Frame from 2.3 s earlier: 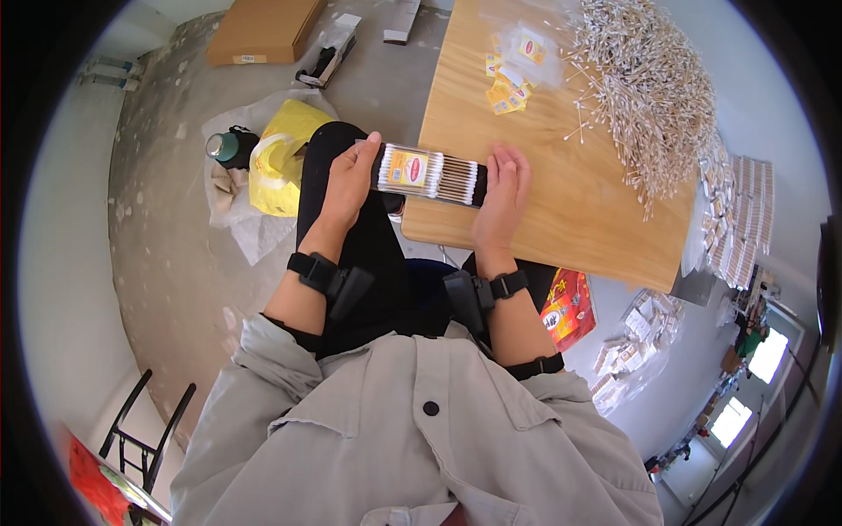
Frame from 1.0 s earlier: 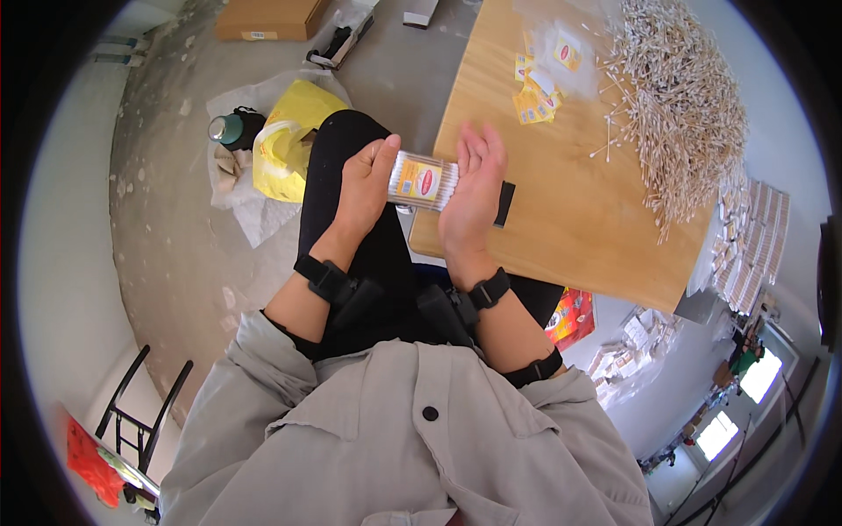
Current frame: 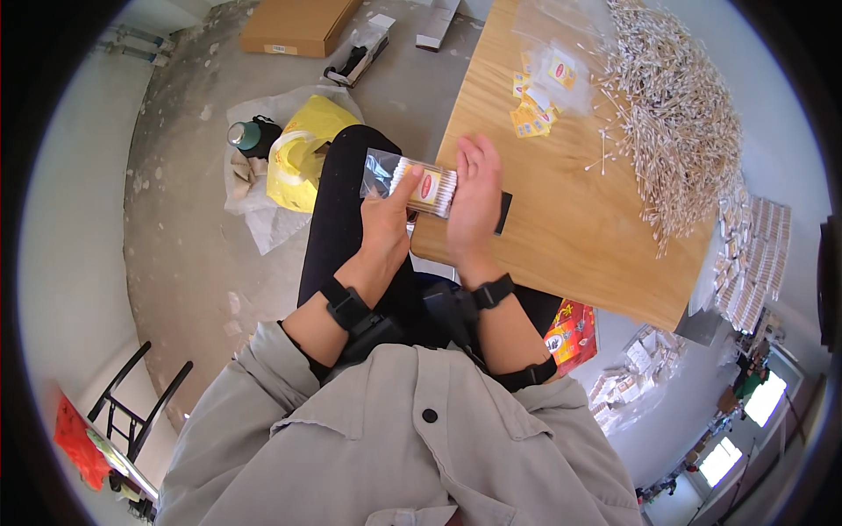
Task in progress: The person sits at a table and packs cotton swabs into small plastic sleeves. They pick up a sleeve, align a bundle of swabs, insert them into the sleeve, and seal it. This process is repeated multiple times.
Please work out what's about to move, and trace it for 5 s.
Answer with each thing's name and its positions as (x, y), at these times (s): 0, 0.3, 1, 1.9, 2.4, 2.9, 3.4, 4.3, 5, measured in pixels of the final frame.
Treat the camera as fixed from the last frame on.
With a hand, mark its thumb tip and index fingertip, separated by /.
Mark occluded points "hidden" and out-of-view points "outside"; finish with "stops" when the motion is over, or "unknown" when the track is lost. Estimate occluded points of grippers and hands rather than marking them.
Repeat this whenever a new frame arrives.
clear plastic sleeve with yellow label: (416, 183) (412, 184) (348, 170) (357, 222) (368, 220) (374, 219) (448, 233) (498, 243) (496, 247)
bundle of cotton swabs: (441, 192) (438, 192) (362, 172) (376, 248) (394, 237) (405, 231) (472, 231) hidden hidden
left hand: (417, 166)/(411, 167) (414, 168)/(411, 168) (375, 164)/(362, 150) (380, 204)/(378, 195) (381, 196)/(388, 183) (388, 193)/(394, 175) (429, 221)/(442, 192) (486, 246)/(491, 231) (484, 245)/(491, 235)
right hand: (493, 163)/(476, 136) (481, 162)/(464, 132) (400, 136)/(391, 101) (407, 237)/(413, 230) (416, 250)/(424, 247) (405, 277)/(418, 270) (499, 256)/(513, 253) (513, 252)/(519, 245) (510, 253)/(513, 247)

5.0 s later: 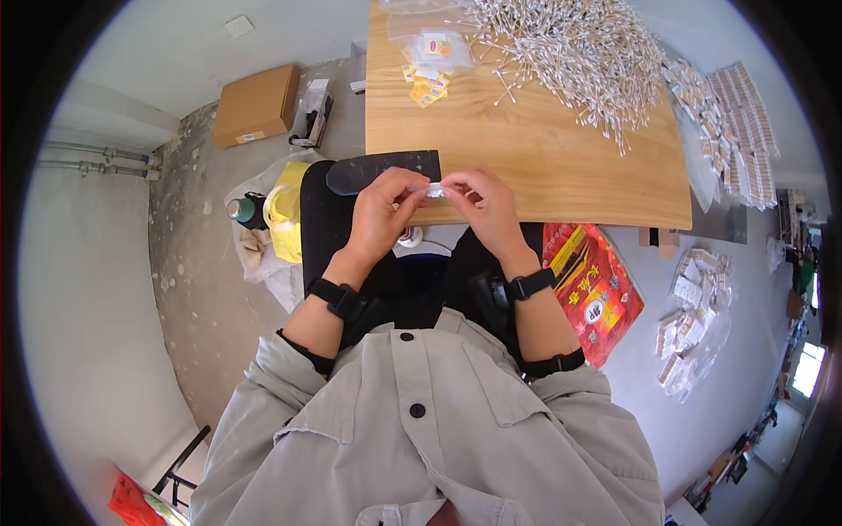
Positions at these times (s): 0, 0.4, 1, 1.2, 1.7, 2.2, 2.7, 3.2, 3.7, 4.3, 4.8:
right hand: (449, 191)/(449, 185) (440, 188)/(438, 189) (437, 183)/(430, 192) (445, 174)/(432, 184) (443, 176)/(432, 178) (444, 187)/(441, 178) (443, 186)/(441, 178) (435, 189)/(437, 183) (436, 189)/(437, 180) (442, 190)/(441, 182) (439, 198)/(436, 181)

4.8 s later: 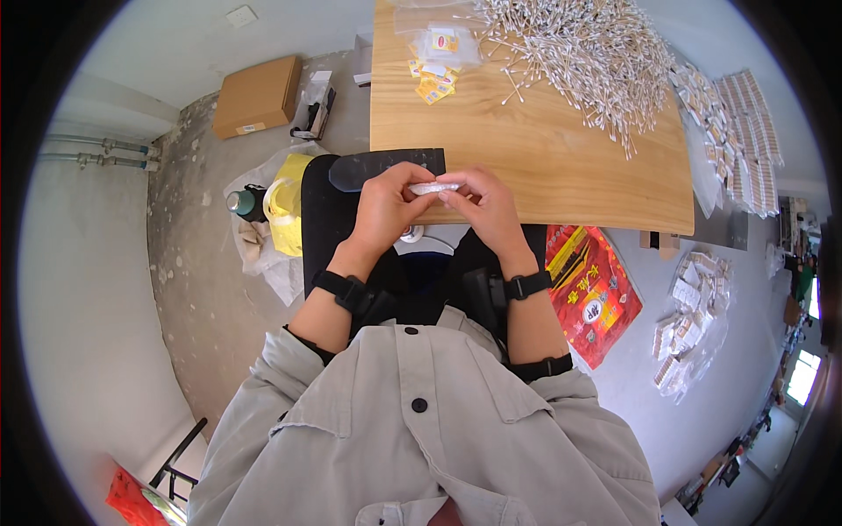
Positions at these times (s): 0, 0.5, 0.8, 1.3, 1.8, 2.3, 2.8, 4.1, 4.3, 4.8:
left hand: (431, 196)/(429, 181) (428, 200)/(428, 189) (429, 186)/(429, 187) (417, 182)/(425, 179) (428, 202)/(428, 186) (427, 202)/(423, 189) (422, 201)/(418, 188) (430, 202)/(426, 193) (428, 203)/(426, 194) (436, 195)/(426, 191)
right hand: (443, 197)/(440, 180) (441, 197)/(440, 184) (442, 184)/(435, 183) (446, 174)/(433, 178) (452, 179)/(448, 169) (441, 198)/(438, 187) (437, 197)/(435, 188) (445, 206)/(439, 189) (444, 204)/(438, 189) (452, 179)/(436, 183)

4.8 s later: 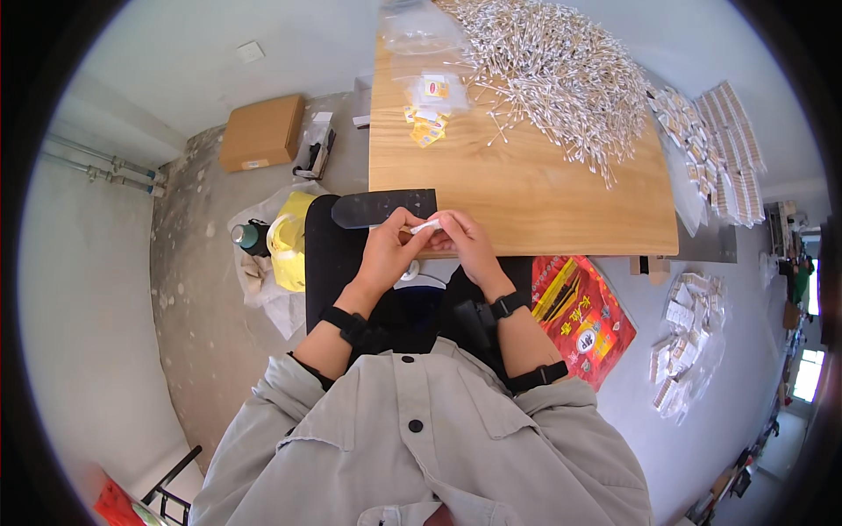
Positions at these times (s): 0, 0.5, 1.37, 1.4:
right hand: (444, 216)/(429, 220) (441, 208)/(430, 213) (445, 220)/(437, 208) (445, 219)/(440, 205)

